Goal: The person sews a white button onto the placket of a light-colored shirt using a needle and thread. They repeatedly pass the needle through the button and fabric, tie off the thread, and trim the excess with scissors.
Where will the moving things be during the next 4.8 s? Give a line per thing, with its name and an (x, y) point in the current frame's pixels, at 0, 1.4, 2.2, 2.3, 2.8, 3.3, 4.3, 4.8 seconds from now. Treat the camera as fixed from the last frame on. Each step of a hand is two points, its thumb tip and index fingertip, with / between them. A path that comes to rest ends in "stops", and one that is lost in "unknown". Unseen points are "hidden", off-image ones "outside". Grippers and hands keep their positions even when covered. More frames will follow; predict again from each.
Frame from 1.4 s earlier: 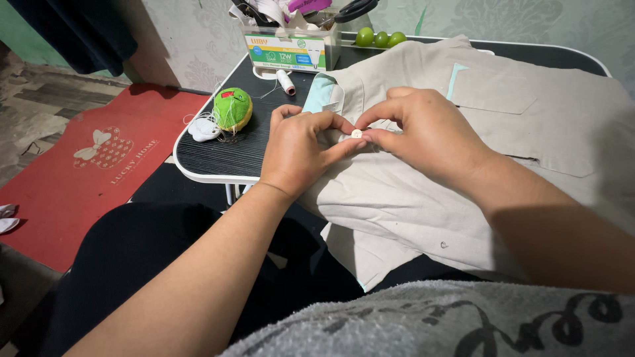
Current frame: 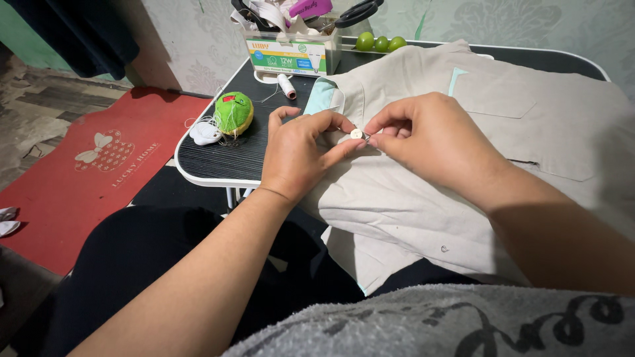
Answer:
needle with white thread: (366, 138) (363, 139) (362, 139) (362, 139) (362, 139) (360, 132) (356, 120) (365, 100)
left hand: (363, 147)/(343, 136) (352, 142)/(349, 138) (355, 149)/(350, 133) (354, 150)/(351, 133) (354, 150)/(352, 134) (351, 144)/(346, 104) (349, 135)/(333, 111) (344, 126)/(330, 105)
right hand: (375, 141)/(373, 136) (366, 148)/(369, 145) (366, 141)/(368, 138) (365, 143)/(367, 138) (366, 143)/(368, 139) (361, 139)/(370, 122) (364, 120)/(357, 124) (371, 96)/(362, 105)

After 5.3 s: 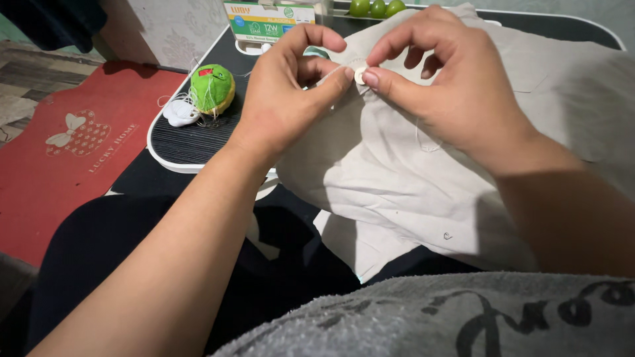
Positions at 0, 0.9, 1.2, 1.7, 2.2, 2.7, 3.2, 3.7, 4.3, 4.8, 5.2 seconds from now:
light beige shirt: (461, 169) (462, 168) (462, 167) (462, 166) (463, 167) (462, 167) (465, 161) (465, 157) (463, 146) stops
white button: (362, 76) (375, 62) (373, 62) (373, 61) (372, 62) (373, 66) (376, 72) (372, 67) (367, 80) (366, 87) (361, 85)
needle with white thread: (370, 62) (389, 51) (409, 41) (393, 56) (391, 58) (390, 73) (389, 92) (385, 80) (370, 83) (377, 72) (401, 58)
left hand: (351, 73)/(339, 48) (360, 60)/(346, 39) (357, 61)/(346, 38) (359, 59)/(345, 36) (357, 60)/(343, 37) (358, 64)/(343, 38) (368, 70)/(351, 38) (367, 80)/(359, 53) (367, 87)/(353, 74) (357, 97)/(352, 76) (357, 98)/(349, 80)
right hand: (368, 81)/(377, 66) (404, 45)/(411, 43) (421, 32)/(428, 33) (412, 57)/(418, 57) (418, 66)/(430, 68) (405, 83)/(429, 80) (400, 90)/(417, 88) (396, 82)/(404, 79) (376, 86)/(380, 87) (379, 75)/(367, 83) (410, 40)/(402, 48)

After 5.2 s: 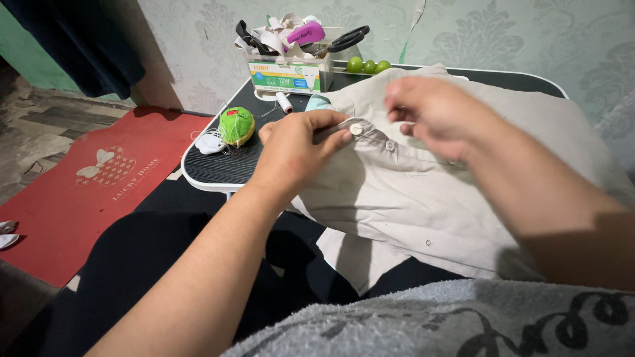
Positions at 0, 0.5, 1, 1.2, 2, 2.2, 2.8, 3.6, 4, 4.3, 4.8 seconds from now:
light beige shirt: (444, 178) (448, 172) (455, 174) (453, 172) (454, 168) (448, 167) (446, 177) (439, 181) stops
white button: (356, 129) (345, 131) hidden hidden hidden hidden hidden hidden (348, 153) (359, 139) (361, 134)
needle with white thread: (388, 107) (381, 124) (374, 144) (379, 141) hidden hidden (374, 137) (358, 145) (354, 142) hidden hidden
left hand: (353, 138)/(346, 125) (343, 140)/(335, 130) (338, 154)/(339, 147) (329, 158)/(334, 154) (330, 173)/(334, 167) (321, 167)/(327, 159) (335, 167)/(330, 152) (334, 154)/(336, 148) (345, 150)/(340, 142) (355, 140)/(356, 135) (365, 147)/(356, 133)
right hand: (395, 94)/(389, 100) outside/(571, 3) (381, 149)/(371, 140) (393, 137)/(390, 138) unknown

